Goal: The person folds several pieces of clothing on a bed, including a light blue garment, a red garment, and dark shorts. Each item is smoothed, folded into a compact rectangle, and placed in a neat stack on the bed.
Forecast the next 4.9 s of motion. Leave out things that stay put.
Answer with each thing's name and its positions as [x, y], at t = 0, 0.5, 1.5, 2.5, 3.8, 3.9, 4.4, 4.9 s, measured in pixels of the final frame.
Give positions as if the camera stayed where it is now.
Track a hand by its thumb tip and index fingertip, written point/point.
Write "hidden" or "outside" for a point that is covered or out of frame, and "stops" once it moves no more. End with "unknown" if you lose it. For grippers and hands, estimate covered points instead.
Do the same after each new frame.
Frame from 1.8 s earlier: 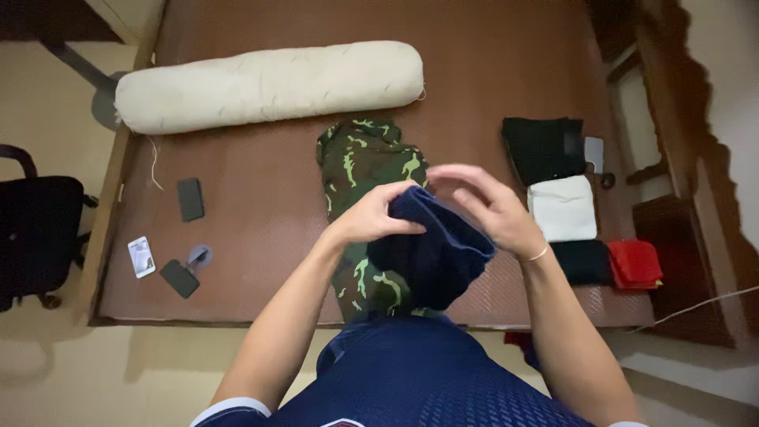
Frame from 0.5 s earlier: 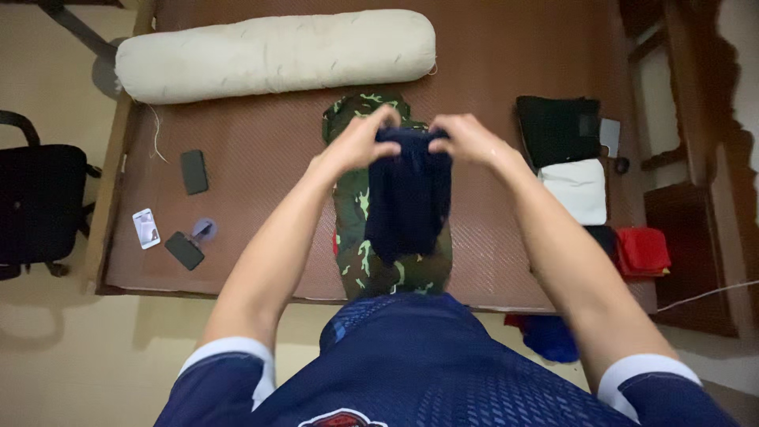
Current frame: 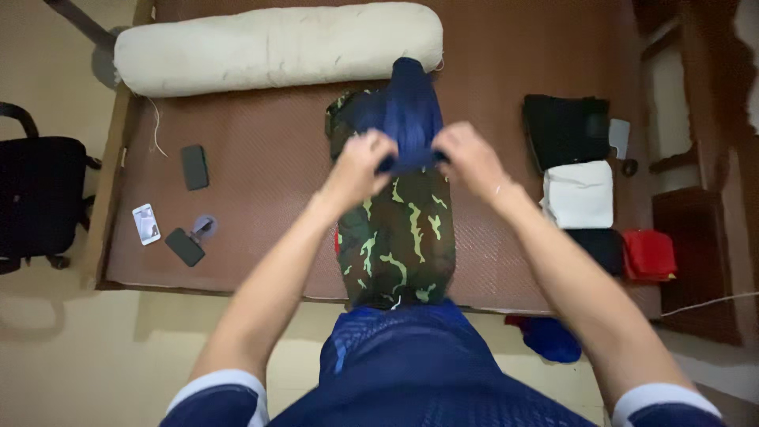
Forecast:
navy blue shorts: [407, 119] [392, 192] [396, 225] stops
left hand: [386, 176]/[390, 155] [380, 268]/[378, 264] [384, 280]/[375, 280] [363, 207]/[351, 209] [372, 195]/[374, 173] [374, 196]/[378, 176] [364, 192]/[360, 181] [357, 193]/[356, 187]
right hand: [445, 167]/[437, 147] [423, 272]/[422, 262] [423, 287]/[423, 287] [429, 283]/[426, 283] [430, 284]/[427, 284] [430, 285]/[427, 286] [429, 281]/[435, 283] [392, 187]/[401, 184]

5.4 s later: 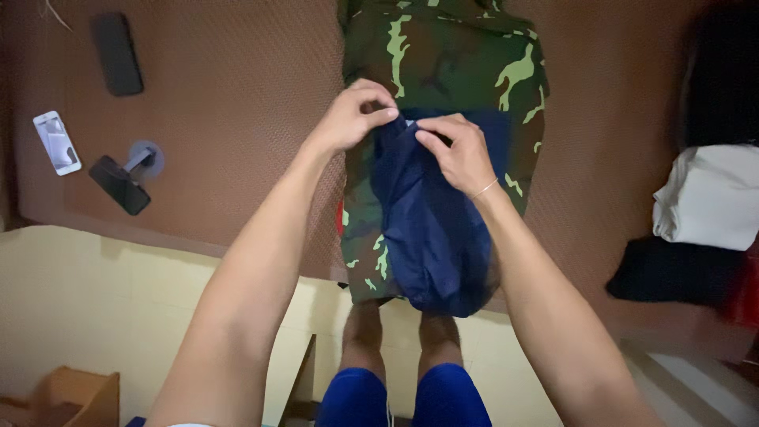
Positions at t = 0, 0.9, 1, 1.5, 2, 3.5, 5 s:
left hand: [394, 116]/[391, 109] [376, 129]/[371, 116] [373, 136]/[370, 125] [365, 157]/[368, 145] [369, 159]/[371, 146] [364, 161]/[362, 150] unknown
right hand: [420, 137]/[420, 124] [480, 127]/[493, 104] [486, 132]/[492, 116] [486, 159]/[485, 151] [476, 159]/[481, 150] [511, 143]/[501, 136] unknown

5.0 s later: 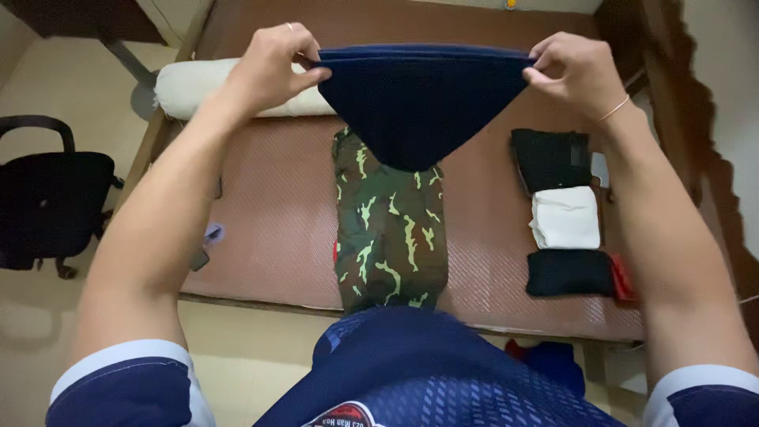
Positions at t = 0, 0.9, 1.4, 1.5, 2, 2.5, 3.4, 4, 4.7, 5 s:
navy blue shorts: [420, 101] [402, 171] [399, 171] [400, 172] [399, 124] [395, 204] [394, 249] [396, 255] [392, 224] [391, 225]
left hand: [327, 76]/[310, 60] [332, 156]/[331, 139] [331, 144]/[329, 133] [333, 135]/[329, 128] [340, 113]/[336, 106] [351, 257]/[351, 251] [349, 307]/[349, 296] [355, 311]/[352, 304] [356, 203]/[354, 204] [362, 203]/[357, 202]
right hand: [527, 72]/[543, 73] [483, 149]/[479, 138] [477, 135]/[471, 124] [472, 128]/[467, 120] [468, 112]/[466, 105] [443, 246]/[440, 241] [440, 304]/[438, 301] [441, 303]/[439, 300] [429, 195]/[428, 193] [423, 201]/[428, 198]

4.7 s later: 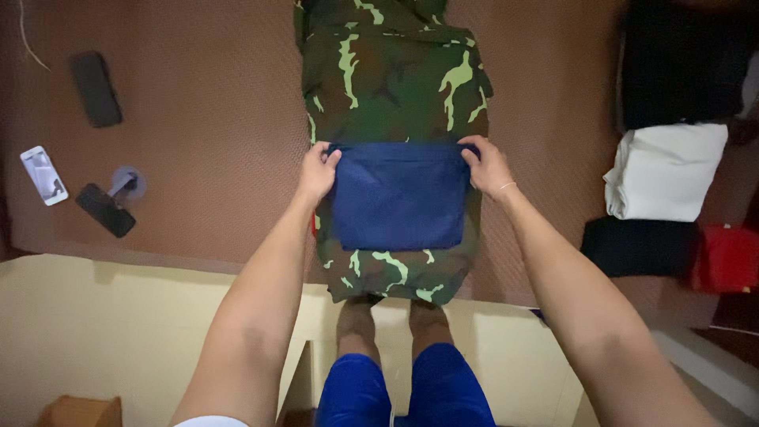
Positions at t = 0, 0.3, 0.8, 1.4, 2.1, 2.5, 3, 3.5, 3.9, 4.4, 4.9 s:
navy blue shorts: [398, 196] [397, 196] [393, 193] [413, 148] [401, 188] [400, 188] [400, 177] [409, 177] [404, 176] [395, 175] [404, 176]
left hand: [340, 152]/[337, 150] [349, 159]/[341, 150] [346, 162]/[333, 153] [372, 144]/[360, 115] [347, 232]/[349, 220] [353, 158]/[340, 141] [336, 122]/[327, 125] [369, 139]/[356, 129] [392, 181]/[385, 148] [335, 175]/[322, 175] [358, 204]/[343, 178]
right hand: [465, 153]/[463, 145] [453, 158]/[460, 145] [439, 155]/[449, 150] [462, 142]/[468, 116] [459, 226]/[463, 221] [429, 188]/[438, 182] [443, 180]/[440, 190] [465, 157]/[473, 155] [425, 158]/[440, 126] [403, 205]/[408, 176] [390, 230]/[395, 194]

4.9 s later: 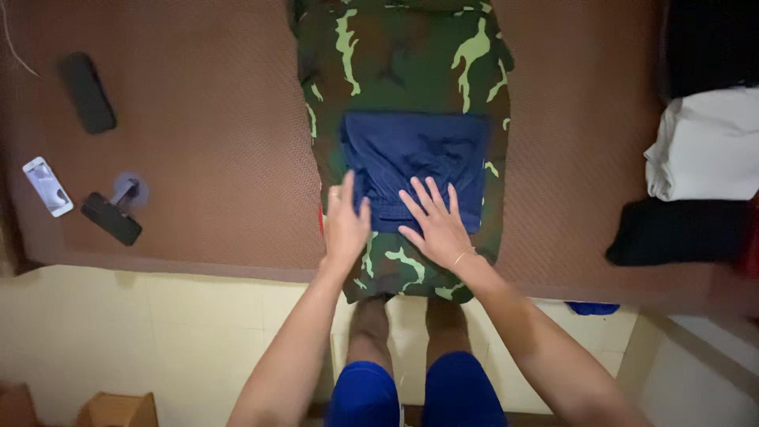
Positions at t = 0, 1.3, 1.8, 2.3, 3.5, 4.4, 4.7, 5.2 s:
navy blue shorts: [414, 170] [405, 210] [404, 208] [428, 206] [375, 203] [408, 280] [436, 332] [454, 417]
left hand: [365, 203]/[346, 176] [356, 234]/[363, 223] [444, 227]/[451, 194] [434, 232]/[433, 204] [361, 192]/[336, 188] [376, 253]/[355, 225] [367, 313]/[432, 294] outside/[437, 374]
right hand: [401, 231]/[406, 191] [468, 241]/[466, 231] [463, 215]/[476, 212] [477, 206]/[485, 203] [379, 200]/[395, 166] [428, 267]/[438, 255] outside/[430, 393] [481, 409]/[463, 351]

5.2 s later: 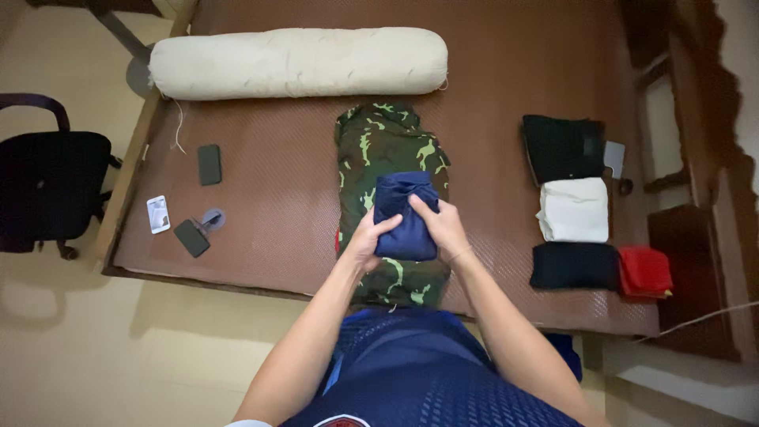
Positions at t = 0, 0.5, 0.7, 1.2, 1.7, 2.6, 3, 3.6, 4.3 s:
navy blue shorts: [406, 216] [411, 230] [428, 240] [499, 285] [499, 298] [585, 271] [632, 256] [614, 236] [618, 233]
left hand: [399, 217]/[399, 198] [400, 203]/[398, 199] [424, 211]/[417, 197] [513, 255]/[502, 253] [513, 248]/[508, 254] [592, 255]/[580, 249] [616, 247]/[596, 249] [572, 239]/[554, 246] [582, 244]/[565, 247]
right hand: [413, 199]/[410, 200] [420, 208]/[427, 205] [444, 210]/[442, 218] [531, 273]/[530, 275] [513, 295]/[516, 292] [593, 300]/[574, 288] [634, 261]/[638, 263] [620, 237]/[628, 245] [600, 234]/[623, 225]

